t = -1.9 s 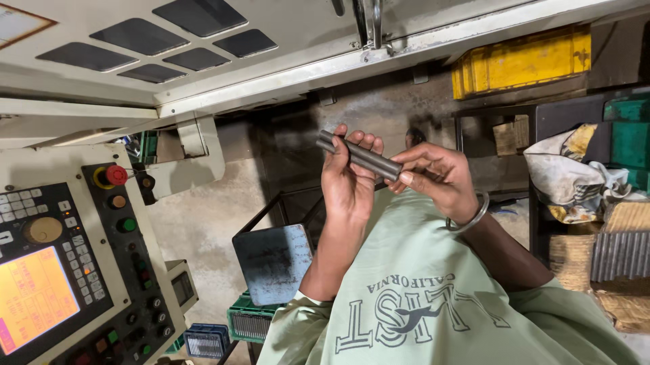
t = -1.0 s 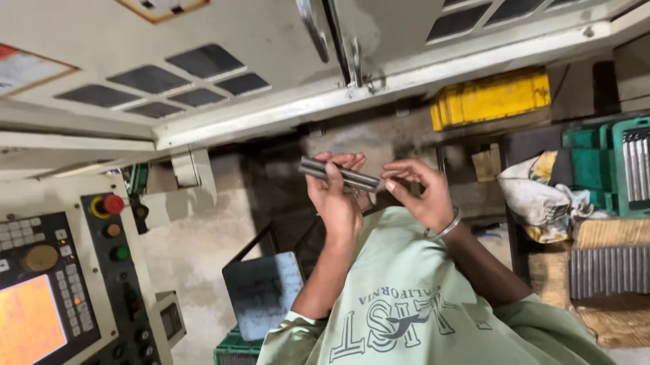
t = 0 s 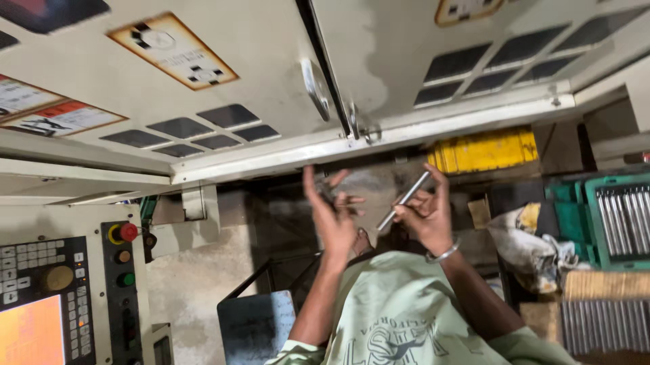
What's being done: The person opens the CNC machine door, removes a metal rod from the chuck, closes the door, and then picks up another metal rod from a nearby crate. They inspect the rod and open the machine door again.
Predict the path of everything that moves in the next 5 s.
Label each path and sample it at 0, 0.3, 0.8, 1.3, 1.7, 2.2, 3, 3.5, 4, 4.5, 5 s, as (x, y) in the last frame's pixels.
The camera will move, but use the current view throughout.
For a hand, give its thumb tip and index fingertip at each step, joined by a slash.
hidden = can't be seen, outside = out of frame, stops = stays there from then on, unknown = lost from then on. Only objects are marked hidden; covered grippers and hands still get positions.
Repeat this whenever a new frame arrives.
dark steel rod: (403, 201) (396, 195) (329, 168) hidden hidden hidden hidden hidden hidden hidden hidden
dark steel rod: (331, 199) (306, 180) (287, 134) (299, 133) (299, 126) (302, 124) (308, 124) (308, 124) (309, 121) (302, 130) (299, 138)
cream sliding machine door with red warning labels: (162, 66) (162, 66) (102, 46) (91, 42) (89, 31) (81, 42) (85, 35) (80, 29) (88, 15) (94, 9) (83, 10)
cream sliding machine door with yellow warning labels: (477, 51) (477, 51) (477, 51) outside outside outside outside outside outside outside outside
left hand: (347, 192)/(314, 167) (314, 172)/(303, 155) (289, 121)/(300, 110) (303, 118)/(303, 113) (303, 109)/(304, 102) (304, 105)/(304, 99) (310, 106)/(309, 98) (311, 107)/(310, 98) (313, 107)/(316, 98) (303, 117)/(310, 108) (299, 126)/(304, 116)
right hand: (398, 209)/(425, 168) (391, 202)/(407, 154) (338, 174)/(325, 135) (324, 159)/(321, 151) (327, 157)/(322, 146) (330, 153)/(319, 136) (331, 151)/(323, 135) (333, 153)/(327, 137) (330, 153)/(327, 142) (321, 157)/(320, 146) (316, 146)/(314, 127)

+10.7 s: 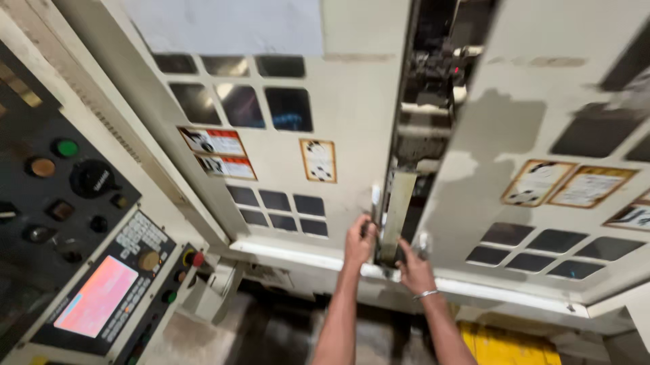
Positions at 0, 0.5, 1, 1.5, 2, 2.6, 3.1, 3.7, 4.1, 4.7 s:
dark steel rod: (398, 258) (520, 286) (578, 322) hidden hidden (340, 169) hidden hidden hidden hidden
dark steel rod: (365, 229) (286, 228) (241, 225) (259, 222) (253, 249) (252, 245) (250, 245) (240, 236) (327, 241) (452, 248)
cream sliding machine door with red warning labels: (303, 127) (234, 114) (244, 122) (218, 99) (175, 140) (181, 138) (185, 132) (331, 146) stops
cream sliding machine door with yellow warning labels: (559, 150) (623, 232) (591, 270) hidden hidden hidden hidden hidden hidden (626, 255)
machined steel rod: hidden hidden hidden hidden hidden hidden hidden (340, 208) (382, 233) (462, 282)
left hand: (374, 223)/(373, 224) (281, 215)/(287, 217) (226, 207)/(232, 209) (246, 210)/(252, 214) (247, 242)/(256, 245) (246, 238)/(255, 239) (242, 240)/(251, 239) (257, 236)/(253, 235) (351, 273)/(351, 261) (457, 240)/(460, 238)
right hand: (399, 263)/(402, 238) (514, 292)/(534, 266) (567, 321)/(600, 311) (344, 249)/(345, 248) (344, 163)/(340, 161) (332, 171)/(348, 165) (317, 177)/(323, 177) (348, 199)/(345, 198) (355, 239)/(351, 239) (454, 281)/(457, 270)

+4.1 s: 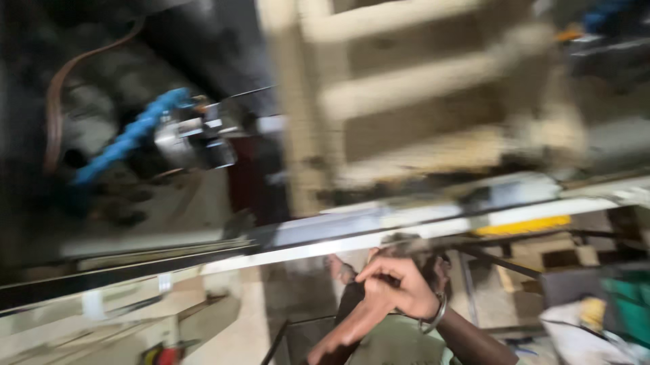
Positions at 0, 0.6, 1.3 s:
dark steel rod: (321, 257) (482, 195) (493, 76)
machined steel rod: (376, 190) (501, 229) (526, 241)
left hand: (370, 284)/(364, 270) (486, 182)/(486, 174) (472, 87)/(467, 87)
right hand: (372, 281)/(363, 276) (490, 231)/(490, 216) (523, 246)/(528, 232)

